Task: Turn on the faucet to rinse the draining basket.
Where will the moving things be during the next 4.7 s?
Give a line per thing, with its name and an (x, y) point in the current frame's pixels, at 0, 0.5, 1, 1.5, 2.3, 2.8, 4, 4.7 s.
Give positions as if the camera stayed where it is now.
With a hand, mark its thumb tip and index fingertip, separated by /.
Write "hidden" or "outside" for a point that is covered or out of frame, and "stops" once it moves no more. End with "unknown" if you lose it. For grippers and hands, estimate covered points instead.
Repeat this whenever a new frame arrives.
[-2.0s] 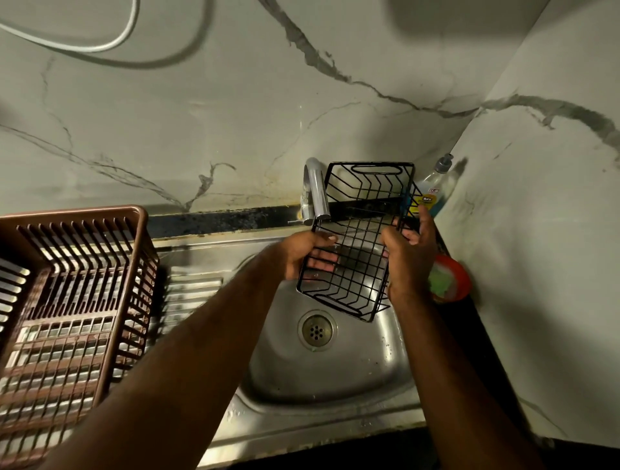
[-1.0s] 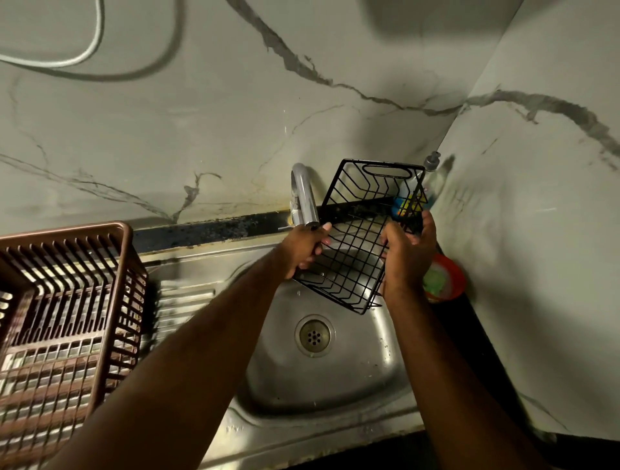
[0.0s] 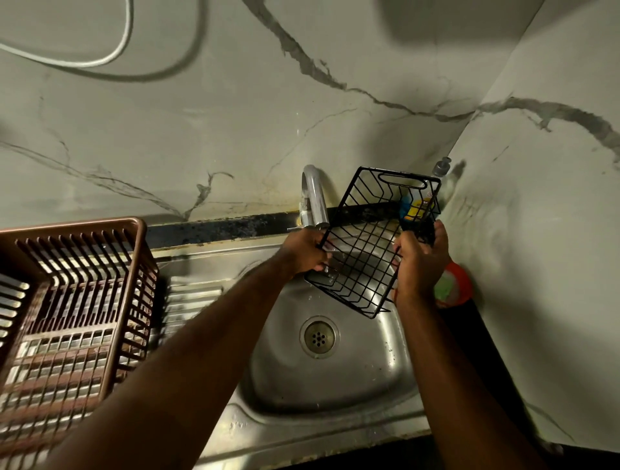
black wire draining basket: (373, 241) (376, 236) (380, 233) (393, 229) (392, 223) (388, 221) (387, 227) (388, 229)
left hand: (330, 256)/(332, 246) (336, 236)/(340, 256) (337, 233)/(332, 243) (331, 231)/(328, 233) (324, 247)/(327, 243) (321, 249)/(332, 239) (313, 230)/(315, 238) (320, 240)/(309, 226)
right hand: (403, 239)/(437, 222) (410, 233)/(436, 217) (409, 235)/(440, 220) (411, 240)/(453, 231) (406, 244)/(451, 233) (393, 246)/(444, 243) (397, 253)/(428, 245) (397, 243)/(427, 244)

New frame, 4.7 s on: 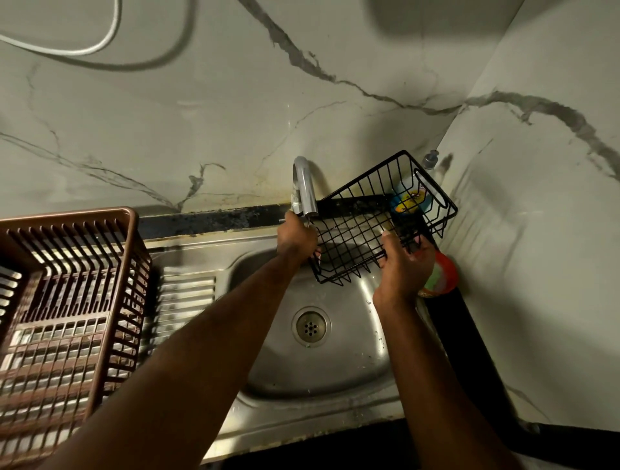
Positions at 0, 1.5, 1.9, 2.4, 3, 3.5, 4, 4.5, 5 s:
black wire draining basket: (376, 220) (356, 223) (353, 225) (369, 240) (371, 247) (378, 242) (366, 249) (355, 241) (342, 259)
left hand: (310, 231)/(300, 218) (299, 229)/(301, 230) (295, 230)/(301, 227) (308, 240)/(319, 243) (314, 224)/(307, 230) (315, 225)/(320, 226) (308, 236)/(316, 237) (316, 226)/(329, 233) (299, 231)/(309, 228)
right hand: (384, 233)/(413, 234) (401, 246)/(400, 247) (418, 236)/(403, 236) (415, 256)/(414, 243) (401, 273)/(417, 254) (404, 279)/(432, 259) (370, 292)/(419, 269) (338, 309)/(388, 280) (382, 297)/(403, 269)

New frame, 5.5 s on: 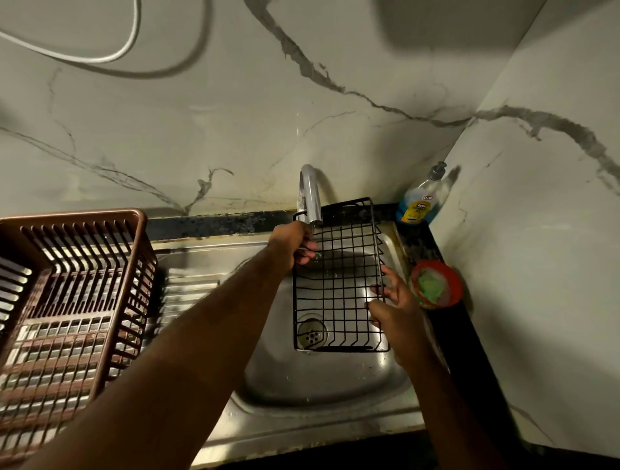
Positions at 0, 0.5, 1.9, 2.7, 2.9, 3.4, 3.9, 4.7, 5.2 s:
black wire draining basket: (340, 278) (351, 272) (342, 255) (345, 259) (345, 262) (341, 266) (347, 262) (342, 261) (343, 253)
left hand: (305, 233)/(311, 237) (325, 240)/(329, 243) (319, 235)/(328, 261) (320, 225)/(322, 246) (317, 225)/(328, 245) (314, 229)/(324, 242) (320, 248)/(325, 248) (316, 236)/(321, 247) (321, 243)/(328, 251)
right hand: (367, 303)/(382, 264) (379, 299)/(395, 263) (370, 282)/(385, 251) (374, 286)/(386, 253) (378, 287)/(385, 254) (375, 290)/(386, 258) (372, 289)/(386, 252) (368, 288)/(384, 250) (366, 286)/(388, 247)

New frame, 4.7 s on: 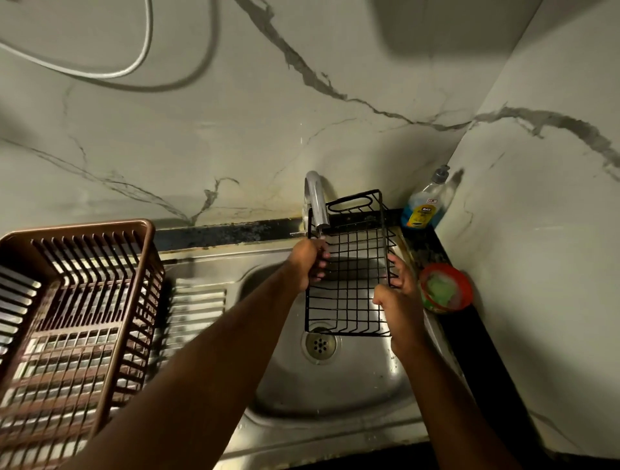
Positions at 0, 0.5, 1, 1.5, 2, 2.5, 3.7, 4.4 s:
black wire draining basket: (350, 266) (350, 258) (350, 252) (372, 237) (372, 241) (381, 238) (377, 254) (341, 262)
left hand: (322, 242)/(328, 252) (327, 248)/(334, 256) (322, 238)/(327, 246) (332, 266)/(338, 265) (331, 248)/(323, 243) (323, 252)/(326, 252) (312, 232)/(335, 236) (281, 268)/(310, 270)
right hand: (377, 291)/(391, 253) (375, 289)/(396, 249) (372, 285)/(391, 246) (375, 279)/(404, 242) (347, 281)/(381, 268) (352, 285)/(386, 272) (375, 272)/(389, 272) (354, 246)/(357, 244)

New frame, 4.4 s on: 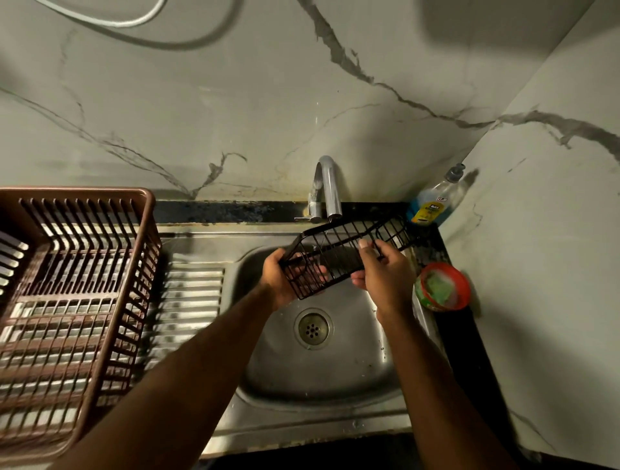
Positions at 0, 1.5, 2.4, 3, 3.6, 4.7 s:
black wire draining basket: (347, 254) (321, 290) (326, 286) (302, 259) (314, 273) (316, 276)
left hand: (283, 253)/(312, 258) (302, 246)/(310, 263) (284, 260)/(287, 279) (264, 237)/(276, 260) (276, 249)/(286, 269) (317, 277)/(289, 254)
right hand: (364, 240)/(367, 238) (332, 213)/(335, 215) (311, 212)/(322, 202) (312, 274)/(317, 240) (332, 235)/(335, 234) (322, 262)/(342, 243)

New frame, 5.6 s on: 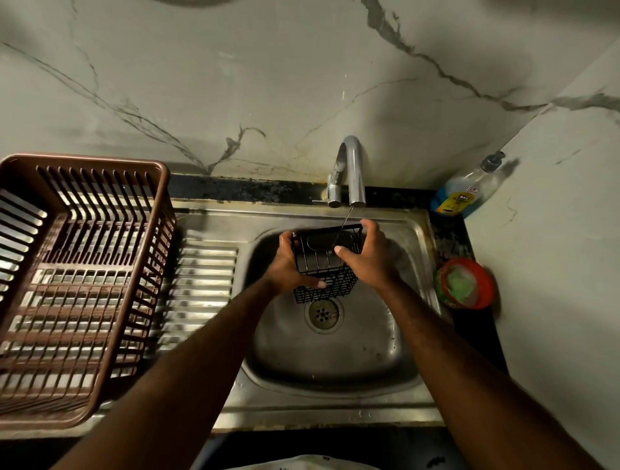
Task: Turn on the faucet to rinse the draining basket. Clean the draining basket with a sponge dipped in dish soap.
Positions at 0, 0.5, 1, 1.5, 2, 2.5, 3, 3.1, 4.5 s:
black wire draining basket: (326, 263) (326, 270) (330, 271) (326, 276) (328, 273) (331, 276) (335, 282) (336, 284) (337, 278)
green sponge: (460, 285) (460, 285) (460, 285) (460, 285) (460, 285) (460, 285) (460, 285) (460, 285) (477, 267)
left hand: (327, 285)/(299, 232) (330, 280)/(311, 220) (329, 281)/(319, 240) (326, 273)/(319, 255) (325, 267)/(318, 253) (318, 259)/(325, 243) (327, 269)/(334, 253) (330, 271)/(335, 257) (331, 265)/(335, 250)
right hand: (338, 247)/(363, 221) (324, 239)/(336, 215) (337, 219)/(332, 211) (330, 198)/(323, 191) (351, 191)/(340, 186) (355, 234)/(346, 226) (391, 268)/(390, 262) (404, 272)/(402, 266) (467, 266)/(481, 264)

